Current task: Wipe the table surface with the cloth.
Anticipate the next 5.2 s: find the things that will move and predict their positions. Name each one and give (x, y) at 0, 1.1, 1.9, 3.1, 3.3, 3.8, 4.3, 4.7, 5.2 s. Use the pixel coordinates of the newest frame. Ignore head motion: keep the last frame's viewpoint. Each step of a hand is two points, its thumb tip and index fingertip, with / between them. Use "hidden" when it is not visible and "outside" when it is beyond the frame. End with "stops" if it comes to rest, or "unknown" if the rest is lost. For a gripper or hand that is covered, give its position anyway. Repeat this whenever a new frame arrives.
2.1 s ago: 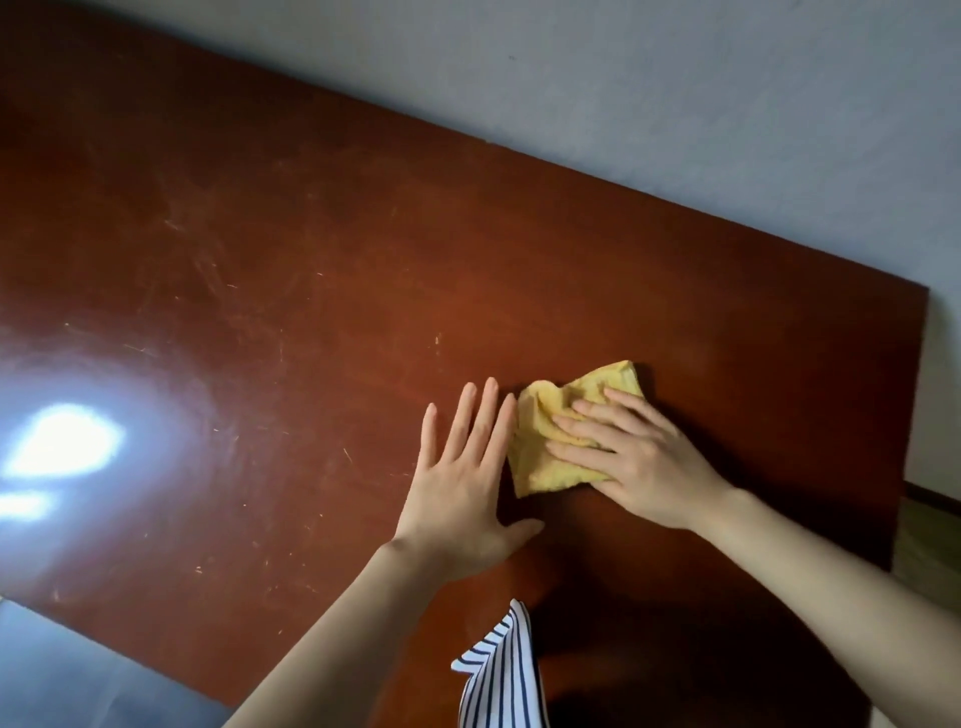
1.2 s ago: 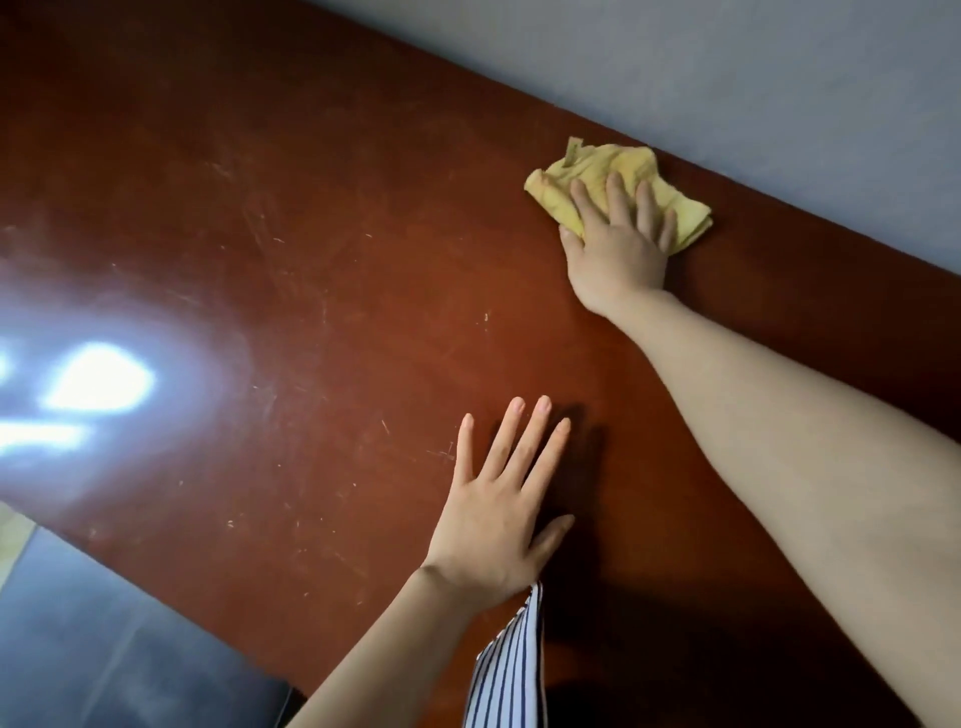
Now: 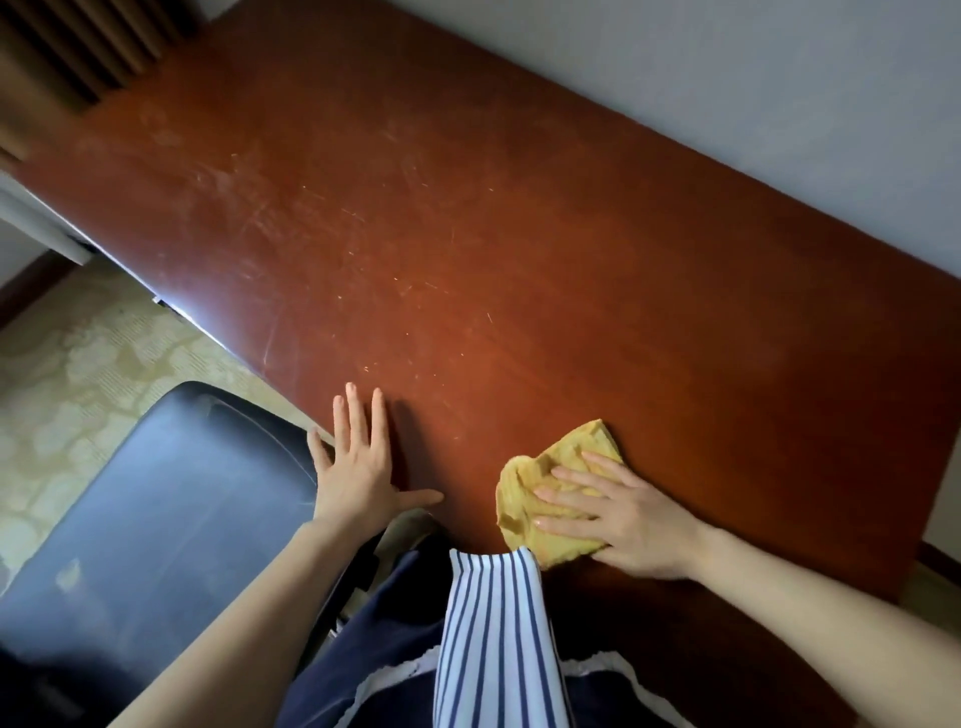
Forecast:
yellow cleaning cloth: (559, 494) (462, 397) (363, 409) (638, 625) (665, 556) (690, 434) (536, 534) (743, 675) (683, 550)
left hand: (444, 493)/(367, 389) (367, 490)/(317, 404) (310, 468)/(263, 421) (458, 504)/(390, 429) (451, 508)/(391, 428) (427, 503)/(394, 428) (437, 511)/(389, 428) (444, 514)/(389, 427) (423, 499)/(394, 428)
right hand: (584, 548)/(533, 517) (448, 442)/(434, 396) (385, 434)/(333, 411) (610, 664)/(614, 609) (645, 600)/(643, 540) (643, 437)/(668, 403) (519, 584)/(511, 529) (700, 687)/(719, 645) (637, 524)/(674, 501)

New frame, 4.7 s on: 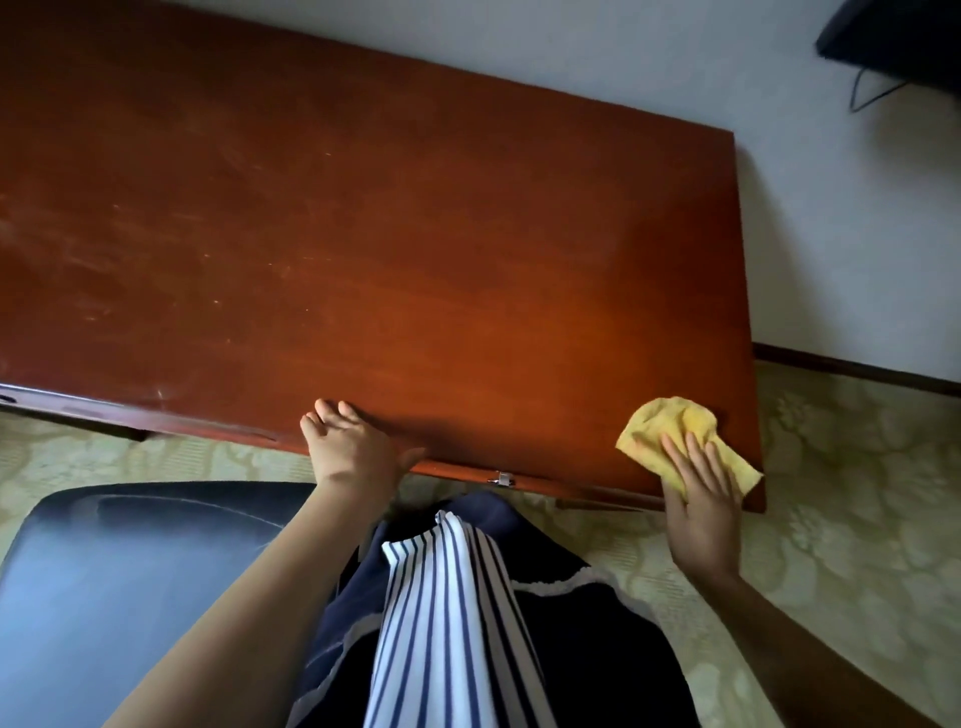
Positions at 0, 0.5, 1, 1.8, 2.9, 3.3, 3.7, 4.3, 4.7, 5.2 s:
yellow cleaning cloth: (686, 447) (614, 382) (416, 397) (309, 246) (453, 257) (371, 179) (322, 255) (465, 272) (460, 177) (412, 149)
left hand: (419, 446)/(331, 396) (394, 440)/(336, 395) (326, 415)/(322, 406) (279, 382)/(232, 356) (370, 329)/(298, 284) (367, 341)/(296, 284) (365, 337)/(298, 283) (362, 288)/(326, 236) (386, 299)/(358, 210) (392, 293)/(358, 219)
right hand: (665, 473)/(664, 439) (574, 380)/(593, 352) (408, 442)/(380, 406) (320, 274)/(282, 251) (483, 287)/(433, 257) (357, 207)/(345, 182) (313, 292)/(294, 264) (460, 305)/(458, 282) (450, 199)/(441, 174) (400, 173)/(388, 152)

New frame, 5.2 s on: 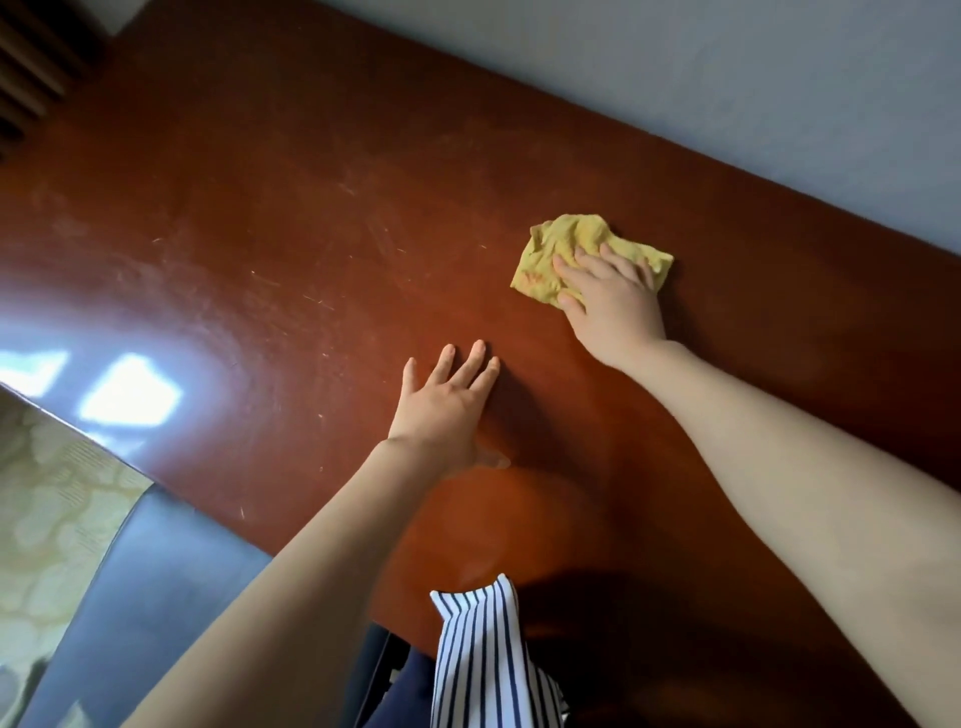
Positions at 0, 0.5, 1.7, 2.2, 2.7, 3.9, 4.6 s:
yellow cleaning cloth: (586, 263) (589, 458) (614, 414) (600, 457) (580, 441) (482, 285) (787, 241)
left hand: (510, 458)/(495, 346) (510, 431)/(495, 347) (531, 492)/(512, 428) (500, 491)/(481, 441) (490, 462)/(474, 398) (443, 313)/(434, 284) (570, 279)/(555, 240)
right hand: (560, 292)/(553, 256) (572, 508)/(556, 473) (621, 458)/(621, 422) (634, 449)/(634, 425) (562, 503)/(543, 465) (487, 318)/(465, 298) (778, 265)/(779, 231)

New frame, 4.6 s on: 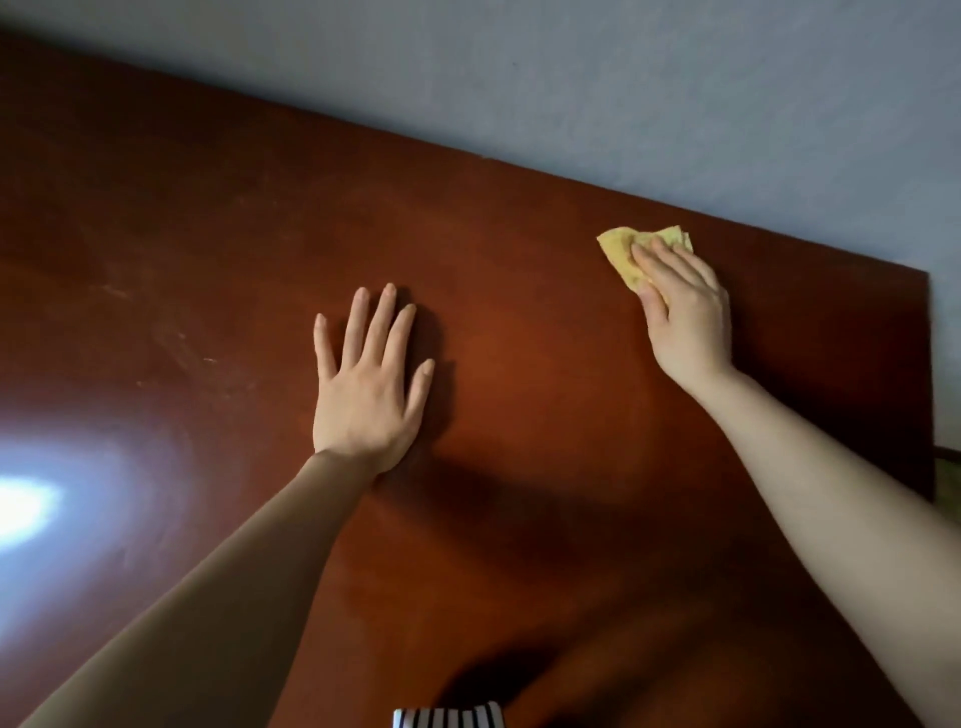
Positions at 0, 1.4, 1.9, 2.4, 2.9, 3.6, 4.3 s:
yellow cleaning cloth: (647, 258) (397, 142) (265, 229) (372, 148) (166, 234) (346, 171) (486, 377)
right hand: (643, 285)/(638, 247) (401, 160)/(381, 130) (294, 251)/(249, 234) (390, 169)/(362, 141) (186, 256)/(134, 238) (376, 195)/(341, 172) (499, 411)/(469, 383)

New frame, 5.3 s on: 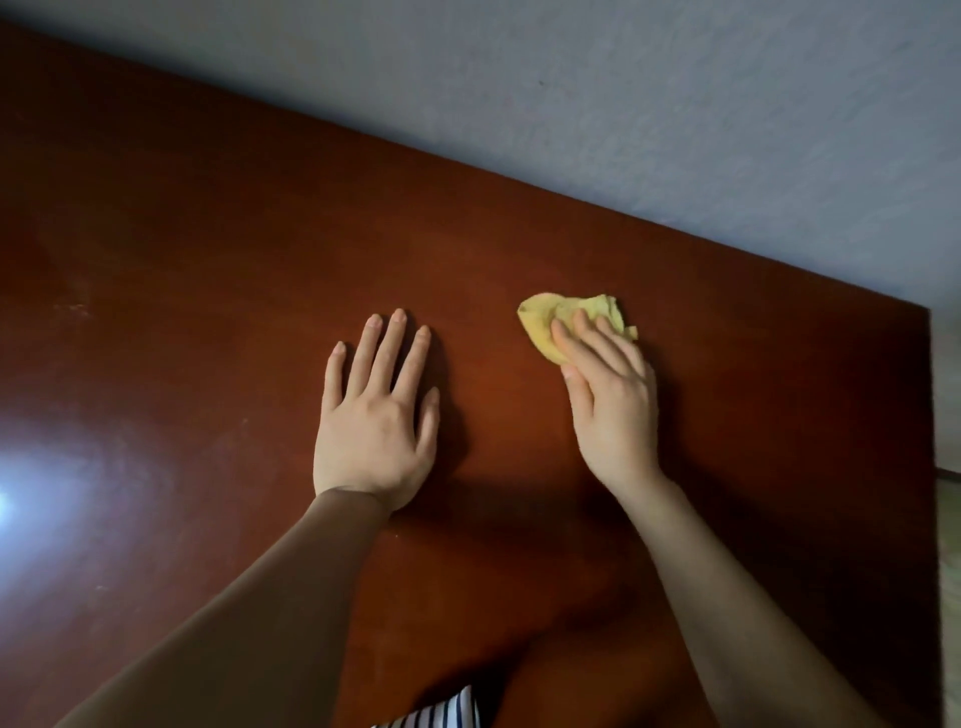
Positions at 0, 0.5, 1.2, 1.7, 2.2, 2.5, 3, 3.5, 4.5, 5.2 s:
yellow cleaning cloth: (574, 327) (663, 391) (620, 267) (496, 401) (494, 211) (412, 274) (365, 623) (501, 557) outside (534, 441)
left hand: (433, 383)/(419, 323) (433, 385)/(420, 326) (434, 385)/(420, 326) (441, 395)/(424, 325) (394, 465)/(386, 388) (354, 563)/(326, 486) outside/(271, 652) outside/(287, 696) outside/(336, 688) outside/(335, 697)
right hand: (569, 368)/(557, 325) (669, 432)/(655, 387) (604, 296)/(602, 255) (507, 446)/(476, 414) (504, 236)/(482, 203) (424, 304)/(388, 261) (415, 642)/(346, 652) (547, 577)/(489, 578) outside (540, 471)/(510, 428)

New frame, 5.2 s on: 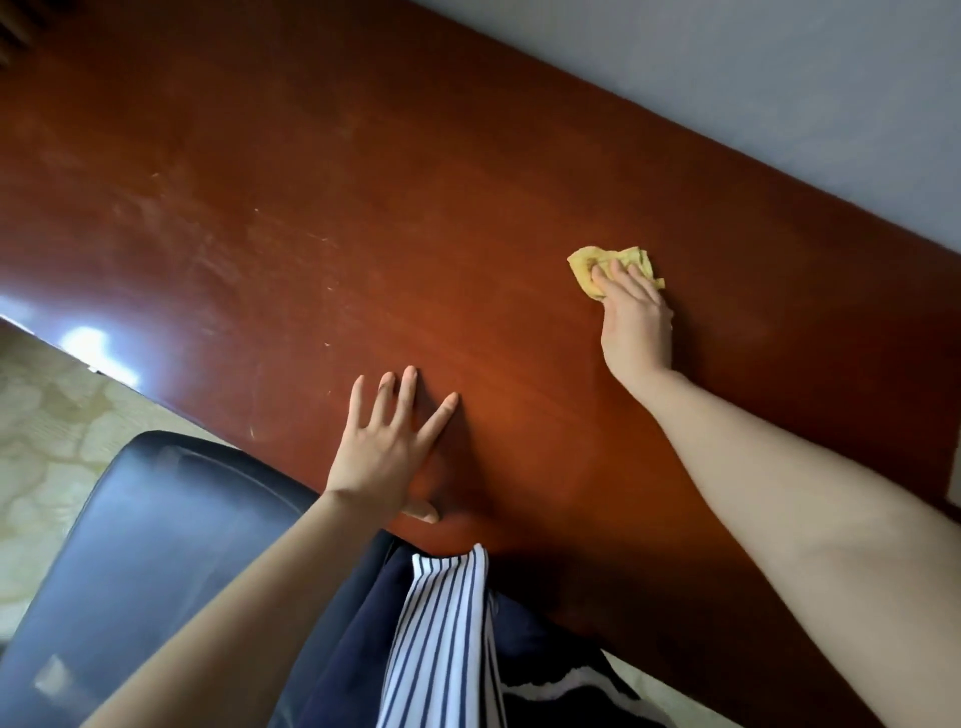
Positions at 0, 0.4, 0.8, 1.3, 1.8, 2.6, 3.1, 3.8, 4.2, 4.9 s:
yellow cleaning cloth: (614, 275) (491, 378) (514, 542) outside (715, 551) (511, 511) (734, 625) (514, 270) (333, 327) (416, 372)
left hand: (440, 508)/(453, 379) (388, 534)/(377, 427) (418, 579)/(431, 482) (446, 567)/(476, 497) (433, 563)/(454, 488) (385, 563)/(390, 481) (387, 564)/(411, 488) (266, 509)/(241, 440) (251, 501)/(200, 436) (211, 504)/(206, 414)
right hand: (614, 297)/(598, 265) (499, 403)/(474, 368) (524, 590)/(502, 542) outside (686, 583)/(695, 532) (524, 545)/(490, 514) (711, 656)/(728, 605) (509, 298)/(503, 252) (346, 356)/(306, 321) (456, 393)/(400, 379)

